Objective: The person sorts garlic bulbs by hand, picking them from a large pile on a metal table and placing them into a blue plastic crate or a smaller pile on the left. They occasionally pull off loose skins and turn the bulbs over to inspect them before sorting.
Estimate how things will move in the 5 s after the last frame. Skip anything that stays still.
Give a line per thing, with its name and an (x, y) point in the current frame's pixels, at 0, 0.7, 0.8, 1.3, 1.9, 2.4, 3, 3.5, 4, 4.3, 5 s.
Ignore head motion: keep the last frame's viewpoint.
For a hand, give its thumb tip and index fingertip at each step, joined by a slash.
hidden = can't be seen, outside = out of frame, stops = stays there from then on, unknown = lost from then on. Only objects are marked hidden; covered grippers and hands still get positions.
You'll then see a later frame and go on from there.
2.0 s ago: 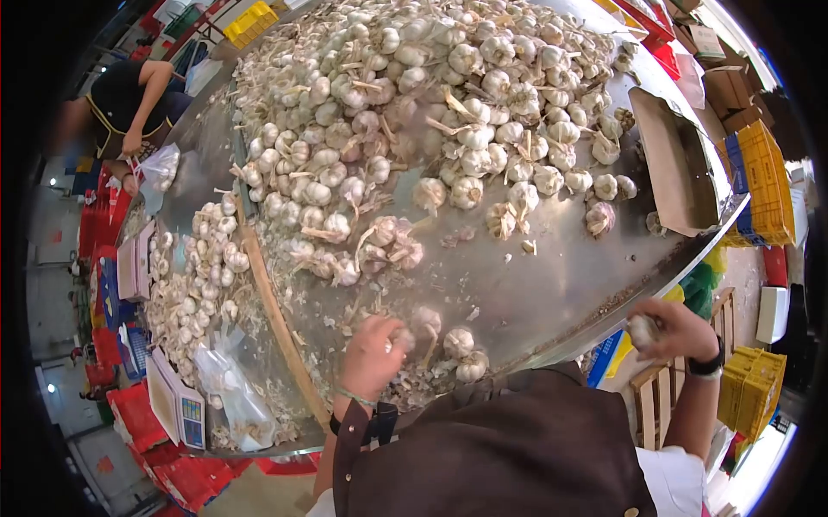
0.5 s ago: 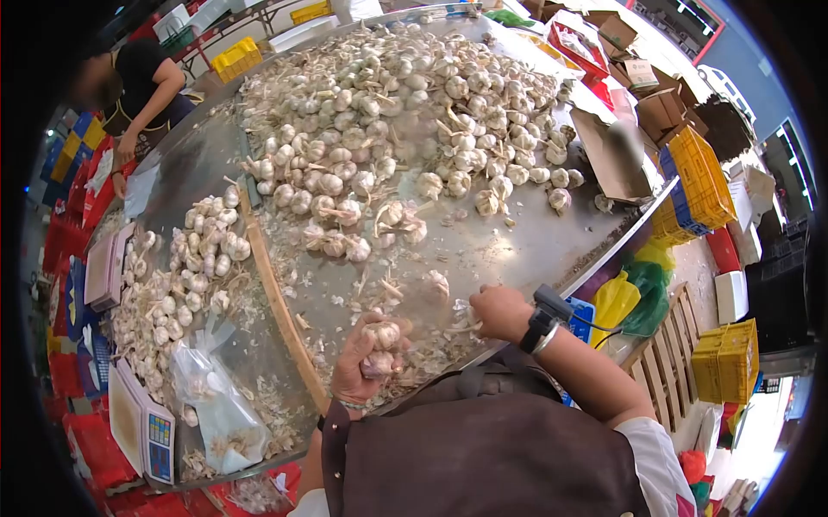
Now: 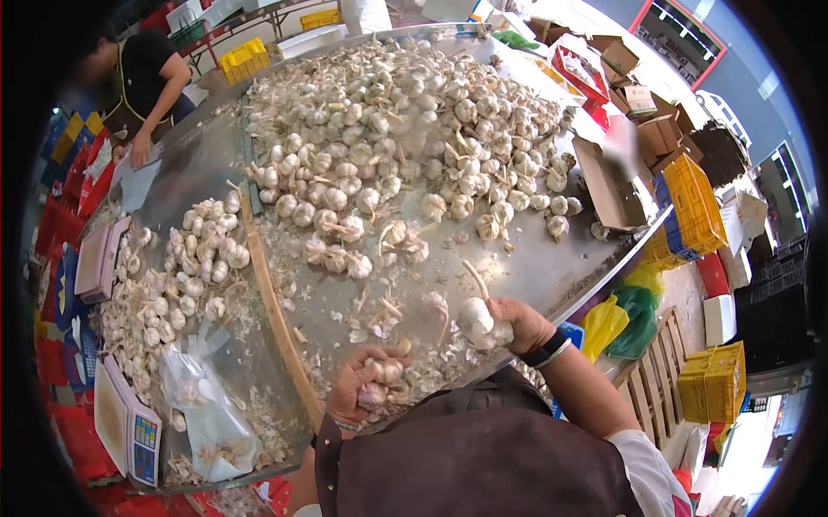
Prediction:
shallow cardboard tray: (611, 185) (611, 185) (611, 185) (611, 185) (611, 185) (611, 185) (611, 185) (613, 183) (626, 173) (626, 179) (622, 190)
handful of garlic bulbs: (379, 381) (392, 371) (379, 357) hidden hidden hidden hidden hidden hidden hidden hidden
pair of garlic bulbs: (483, 323) (391, 364) (373, 350) hidden hidden hidden hidden hidden hidden hidden hidden
left hand: (373, 364)/(385, 357) (355, 337)/(411, 333) (332, 336)/(390, 324) (184, 237)/(180, 240) (423, 255)/(403, 223) (423, 255)/(403, 220) (406, 296)/(371, 245) (450, 280)/(420, 229) (445, 279)/(411, 233) (442, 279)/(408, 235) (437, 274)/(401, 229)
right hand: (480, 309)/(462, 318) (412, 371)/(391, 332) (424, 342)/(413, 299) (528, 275)/(529, 264) (501, 121)/(520, 95) (475, 100)/(485, 93) (430, 254)/(435, 218) (577, 191)/(587, 165) (617, 185)/(616, 177) (619, 196)/(617, 190) (526, 158)/(539, 145)

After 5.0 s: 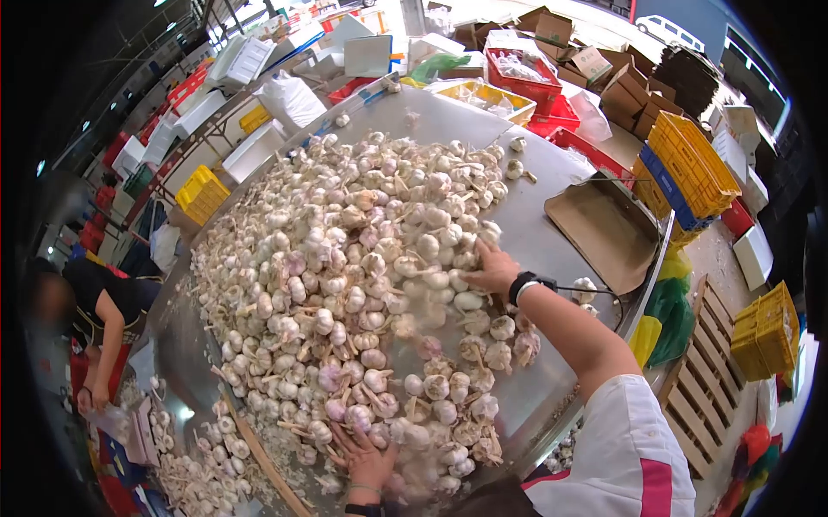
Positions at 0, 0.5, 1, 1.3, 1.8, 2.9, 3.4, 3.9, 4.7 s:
garlic bulb: hidden hidden (496, 472) (579, 498) hidden hidden hidden hidden hidden
garlic bulb: hidden hidden hidden (397, 467) (344, 468) hidden hidden hidden hidden
left hand: (399, 445)/(347, 420) (389, 471)/(356, 444) outside/(386, 509) (397, 477)/(389, 461) (325, 464)/(338, 455) (368, 488)/(364, 476) (403, 488)/(392, 474) (411, 484)/(395, 467) outside/(403, 505)
right hand: (461, 277)/(478, 241) (411, 424)/(401, 405) (499, 475)/(489, 451) (582, 497)/(579, 484) (499, 509)/(506, 488) (401, 484)/(398, 464) outside (555, 489)/(567, 473) (489, 507)/(492, 469)

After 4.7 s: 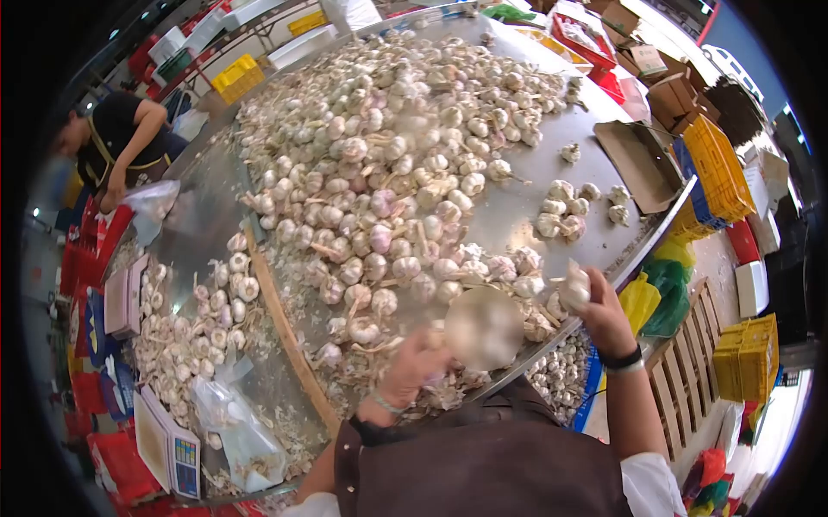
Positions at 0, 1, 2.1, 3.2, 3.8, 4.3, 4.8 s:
handful of garlic bulbs: hidden hidden (334, 391) (180, 328) (172, 324) hidden hidden
left hand: (455, 350)/(455, 332) (434, 364)/(444, 343) (310, 365)/(332, 361) (195, 328)/(191, 321) (183, 333)/(174, 331) (268, 336)/(252, 310) (183, 273)/(174, 269)
right hand: (575, 303)/(569, 273) (561, 356)/(561, 343) (395, 388)/(402, 365) (397, 369)/(384, 353) (238, 332)/(252, 317) (284, 320)/(285, 328) (346, 325)/(344, 331)

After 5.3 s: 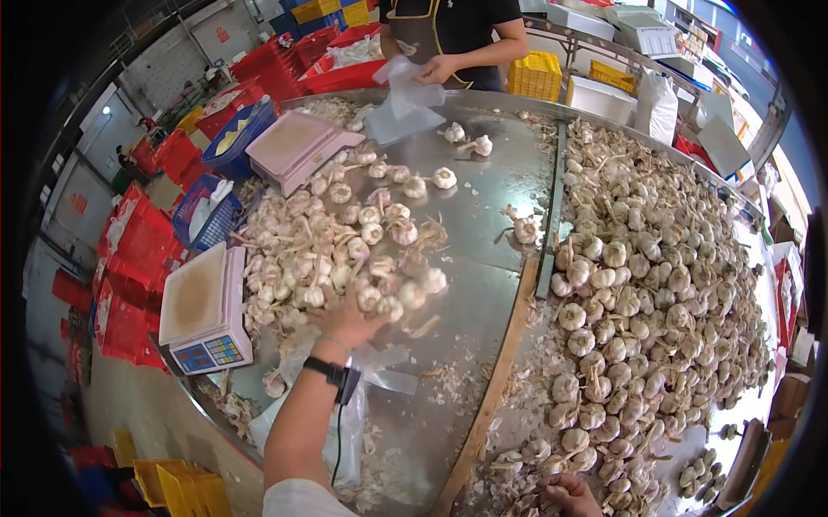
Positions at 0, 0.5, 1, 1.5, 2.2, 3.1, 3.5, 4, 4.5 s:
garlic bulb: hidden (596, 493) outside outside hidden hidden hidden hidden hidden
garlic bulb with stem: hidden hidden (566, 483) (567, 474) outside hidden hidden hidden hidden
handful of garlic bulbs: hidden hidden hidden hidden hidden (643, 451) (630, 442) (623, 502) outside
garlic bulb: hidden hidden hidden hidden hidden hidden hidden (658, 436) (660, 506)
left hand: (389, 321)/(345, 282) (449, 272)/(440, 243) (559, 495)/(576, 479) (561, 485)/(580, 466) (589, 510)/(602, 507) (632, 468)/(649, 448) (620, 457)/(629, 442) (620, 475)/(637, 484) outside
right hand: (548, 485)/(542, 484) (583, 514)/(595, 476) outside outside (620, 499)/(627, 488) (637, 482)/(646, 468) (699, 451)/(684, 444) (659, 447)/(665, 426) outside/(664, 488)

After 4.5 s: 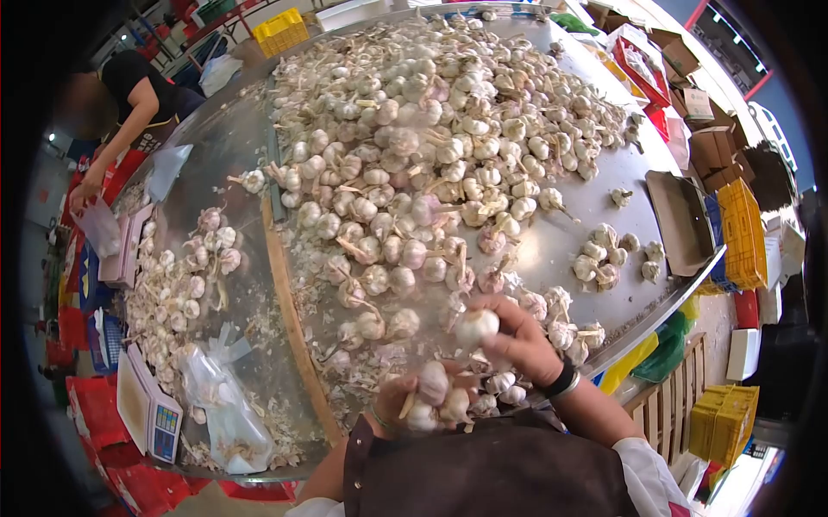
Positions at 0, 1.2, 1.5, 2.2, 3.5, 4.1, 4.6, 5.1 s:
handful of garlic bulbs: (433, 397) (369, 386) (198, 281) hidden hidden hidden hidden hidden
handful of garlic bulbs: hidden hidden hidden (404, 280) (451, 396) (239, 276) hidden hidden
left hand: (403, 385)/(450, 384) (350, 406)/(316, 411) (172, 285)/(186, 265) (409, 279)/(403, 263) (426, 361)/(479, 374) (210, 269)/(227, 257) (461, 328)/(467, 306) (462, 340)/(461, 342)
right hand: (482, 343)/(471, 303) (434, 362)/(436, 323) (491, 292)/(490, 262) (494, 251)/(503, 242) (475, 418)/(460, 379) (564, 313)/(566, 289) (580, 301)/(576, 286) (524, 369)/(518, 361)

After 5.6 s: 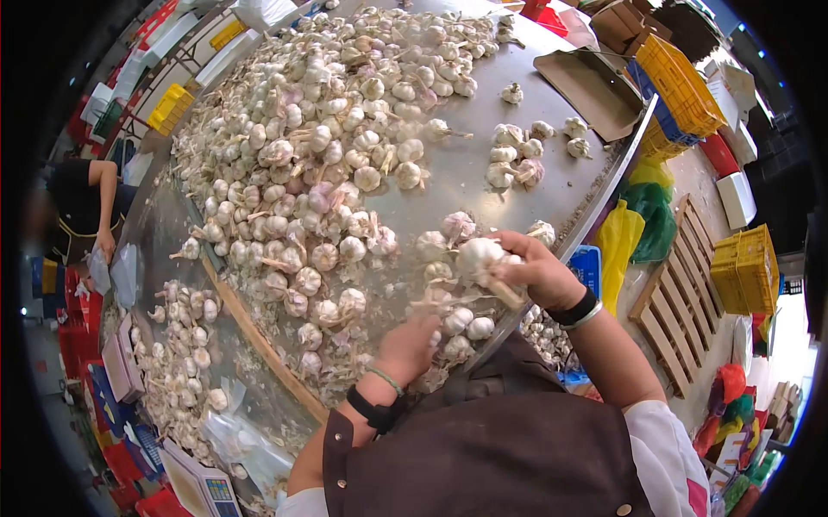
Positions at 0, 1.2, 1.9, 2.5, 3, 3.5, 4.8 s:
garlic bulb with thick stem: (480, 261) (190, 337) hidden hidden hidden hidden hidden
garlic bulb: hidden hidden (313, 365) (334, 378) (356, 390) hidden hidden
pair of garlic bulbs: hidden hidden hidden hidden (447, 325) (357, 409) hidden
left hand: (430, 348)/(439, 320) (182, 349)/(179, 344) (327, 368)/(326, 356) (388, 401)/(397, 382) (332, 381)/(360, 365) (333, 381)/(382, 367) (435, 376)/(444, 359)
right hand: (496, 276)/(477, 244) (478, 334)/(474, 316) (494, 277)/(474, 295) (473, 331)/(462, 318) (442, 313)/(426, 299) (372, 432)/(330, 393) (448, 331)/(446, 308)

